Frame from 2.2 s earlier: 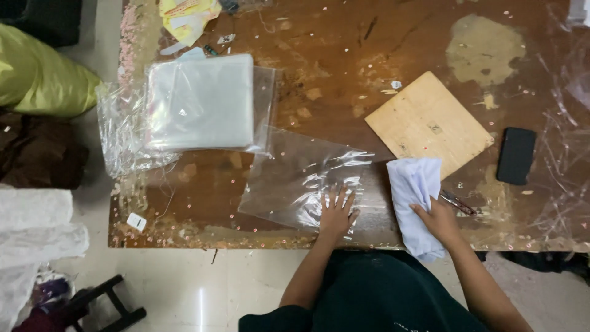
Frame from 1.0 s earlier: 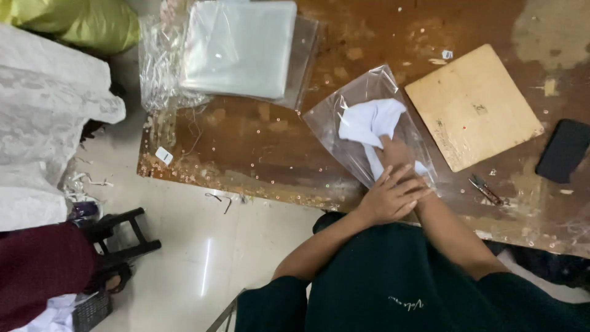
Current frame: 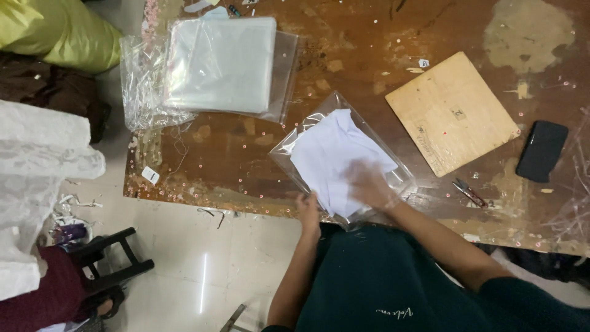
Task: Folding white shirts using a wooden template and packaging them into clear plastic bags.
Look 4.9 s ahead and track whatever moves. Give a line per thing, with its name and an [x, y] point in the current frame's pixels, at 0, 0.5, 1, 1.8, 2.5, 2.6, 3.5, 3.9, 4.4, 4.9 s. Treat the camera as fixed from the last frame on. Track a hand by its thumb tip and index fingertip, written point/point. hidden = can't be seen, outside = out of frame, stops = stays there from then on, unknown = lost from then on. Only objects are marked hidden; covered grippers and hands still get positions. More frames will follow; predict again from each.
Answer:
white shirt: [339, 161] [370, 130] [362, 136] [360, 138] [371, 146] [373, 148] [370, 150] [365, 137] stops
clear plastic bag: [341, 161] [373, 129] [362, 138] [355, 134] [371, 148] [373, 150] [370, 151] [364, 144] stops
left hand: [314, 191]/[301, 195] [393, 158]/[392, 146] [373, 184]/[380, 173] [378, 183]/[382, 177] [375, 202]/[382, 188] [376, 201]/[382, 188] [401, 232]/[397, 208] [390, 229]/[390, 221] [355, 196]/[360, 184] [358, 194]/[360, 183]
right hand: [350, 193]/[345, 176] [366, 178]/[357, 177] [384, 180]/[385, 175] [340, 113]/[361, 97] [377, 185]/[395, 159] [377, 193]/[379, 167] [381, 188]/[373, 176] [366, 171]/[361, 157] [361, 184]/[351, 158] [357, 175]/[352, 161]

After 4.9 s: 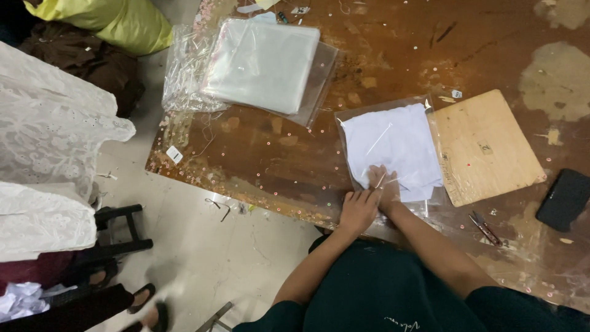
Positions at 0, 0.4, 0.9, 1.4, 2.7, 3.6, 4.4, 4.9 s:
white shirt: [391, 152] [391, 155] [393, 157] [391, 156] [391, 156] [395, 153] [390, 160] [371, 192]
clear plastic bag: [392, 159] [391, 160] [395, 166] [394, 163] [393, 160] [396, 156] [391, 160] [373, 192]
left hand: [375, 204]/[379, 193] [372, 214]/[373, 202] [359, 219]/[347, 195] [357, 217]/[357, 211] [344, 202]/[343, 199] [345, 214]/[346, 207] [366, 209]/[371, 193] [373, 231]/[382, 223]
right hand: [373, 189]/[370, 174] [370, 206]/[365, 182] [373, 207]/[376, 185] [365, 224]/[363, 216] unknown

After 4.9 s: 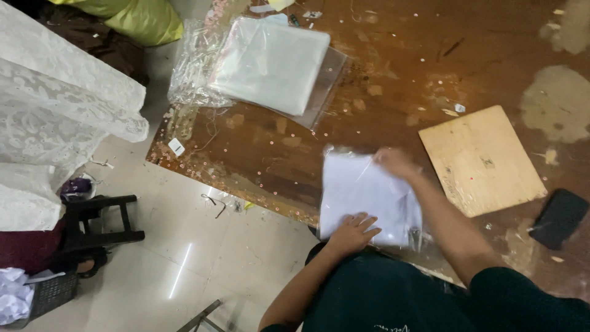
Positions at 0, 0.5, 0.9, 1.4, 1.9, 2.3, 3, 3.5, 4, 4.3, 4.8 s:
white shirt: hidden hidden outside outside outside outside outside outside [448, 302] [480, 258] [351, 148]
left hand: [369, 237]/[378, 230] [300, 215]/[297, 202] [268, 327]/[251, 323] outside outside outside outside outside [384, 270]/[394, 270] [387, 240]/[395, 245] [281, 176]/[278, 168]
right hand: [382, 154]/[382, 154] [350, 169]/[352, 165] [275, 293]/[262, 286] outside outside outside outside [368, 305]/[370, 297] [517, 311]/[516, 314] [557, 221]/[554, 226] [339, 164]/[346, 148]

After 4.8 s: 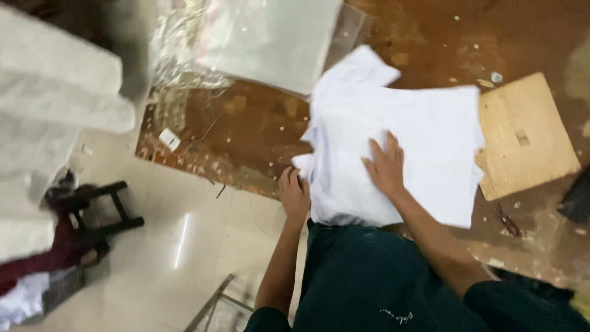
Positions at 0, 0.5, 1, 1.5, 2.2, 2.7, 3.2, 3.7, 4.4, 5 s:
white shirt: [392, 152] [426, 167] [433, 172] [428, 174] [430, 156] [424, 151] [413, 172] [416, 173] [415, 167] [413, 177]
square wooden template board: [522, 136] [522, 136] [522, 136] [522, 136] [522, 136] [502, 135] [425, 147] [352, 159] [354, 163] [347, 150]
left hand: [304, 180]/[301, 171] [367, 157]/[349, 133] [336, 143]/[327, 135] [363, 158]/[357, 143] [390, 133]/[387, 133] [369, 145]/[370, 136] [355, 194]/[354, 191] [304, 184]/[292, 176] [311, 176]/[303, 169] [320, 229]/[310, 214]
right hand: [367, 160]/[374, 141] [420, 207]/[439, 196] [440, 211]/[453, 197] [517, 229]/[527, 227] [545, 171]/[551, 175] [538, 118]/[560, 127] unknown

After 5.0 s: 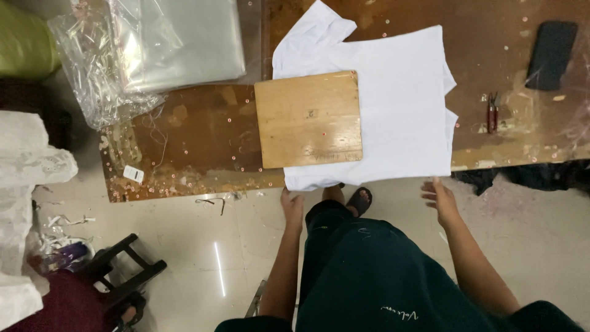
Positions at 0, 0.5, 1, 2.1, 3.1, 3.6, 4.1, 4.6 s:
white shirt: [367, 106] [374, 119] [377, 87] [376, 77] [374, 63] [374, 96] stops
left hand: [301, 195]/[288, 186] [315, 203]/[310, 197] [304, 121]/[292, 113] [324, 108]/[322, 93] [302, 18]/[301, 16] [311, 114]/[313, 115] [343, 100]/[337, 81] [345, 103]/[339, 83]
right hand: [436, 177]/[425, 183] [433, 171]/[420, 182] [442, 130]/[429, 134] [420, 109]/[425, 93] [432, 26]/[432, 22] [442, 72]/[442, 62] [415, 72]/[424, 56] [416, 77]/[426, 59]

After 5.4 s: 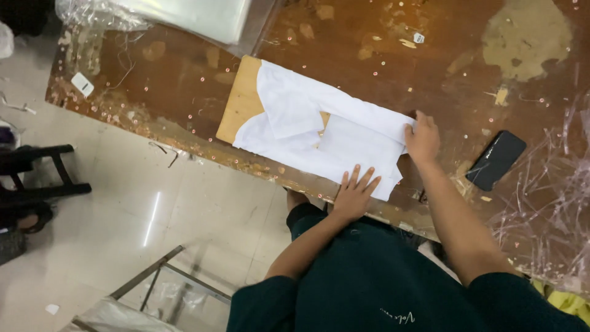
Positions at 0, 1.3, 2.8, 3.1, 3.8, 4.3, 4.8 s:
white shirt: [324, 129] [268, 112] [299, 114] [295, 109] [296, 102] [297, 101] [306, 123]
square wooden template board: [258, 106] [248, 103] [307, 125] [302, 120] [315, 126] [389, 186] [427, 91]
left hand: [372, 198]/[381, 178] [224, 138]/[219, 142] [275, 156]/[271, 153] [253, 129]/[249, 125] [271, 95]/[273, 76] [301, 110]/[302, 88] [316, 164]/[324, 151]
right hand: [407, 128]/[417, 115] [274, 74]/[280, 59] [347, 113]/[352, 106] [362, 127]/[366, 128] [324, 157]/[323, 159] [424, 218]/[426, 226] [425, 145]/[427, 145]

